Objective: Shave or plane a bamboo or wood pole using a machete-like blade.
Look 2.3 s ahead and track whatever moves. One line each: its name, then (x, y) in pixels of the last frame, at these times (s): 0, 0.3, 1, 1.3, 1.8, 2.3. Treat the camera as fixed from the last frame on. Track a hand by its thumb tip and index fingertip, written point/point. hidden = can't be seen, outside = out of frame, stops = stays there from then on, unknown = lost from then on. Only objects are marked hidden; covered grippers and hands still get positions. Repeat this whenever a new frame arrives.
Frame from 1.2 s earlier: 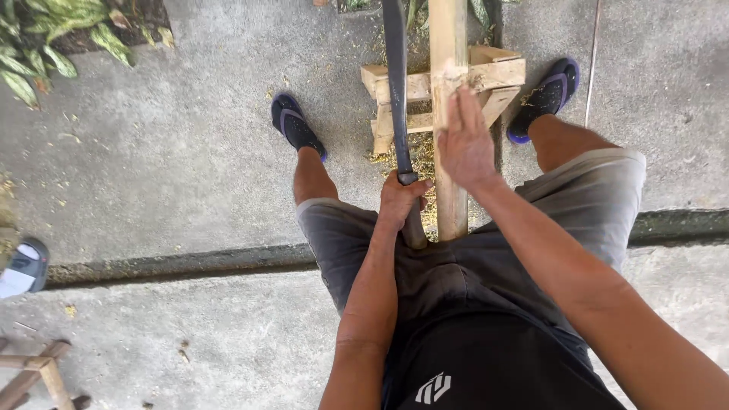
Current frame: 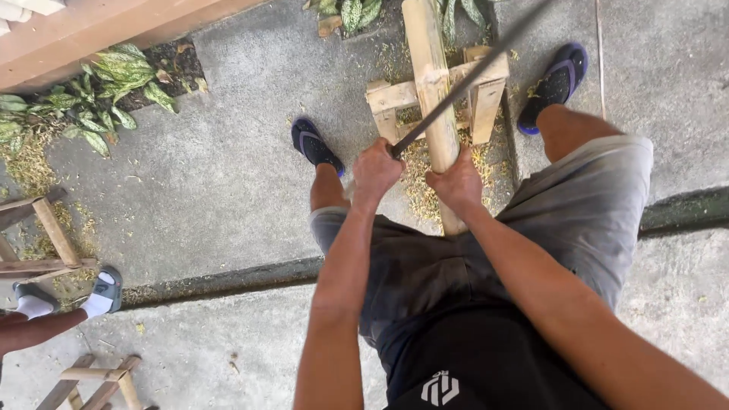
long dark machete: (453, 95) (449, 119) (435, 98) (448, 89) (426, 106) (430, 121)
left hand: (399, 160)/(388, 150) (387, 127)/(381, 126) (379, 108)/(374, 113) (384, 112)/(377, 118) (367, 115)/(362, 116) (367, 118)/(361, 121)

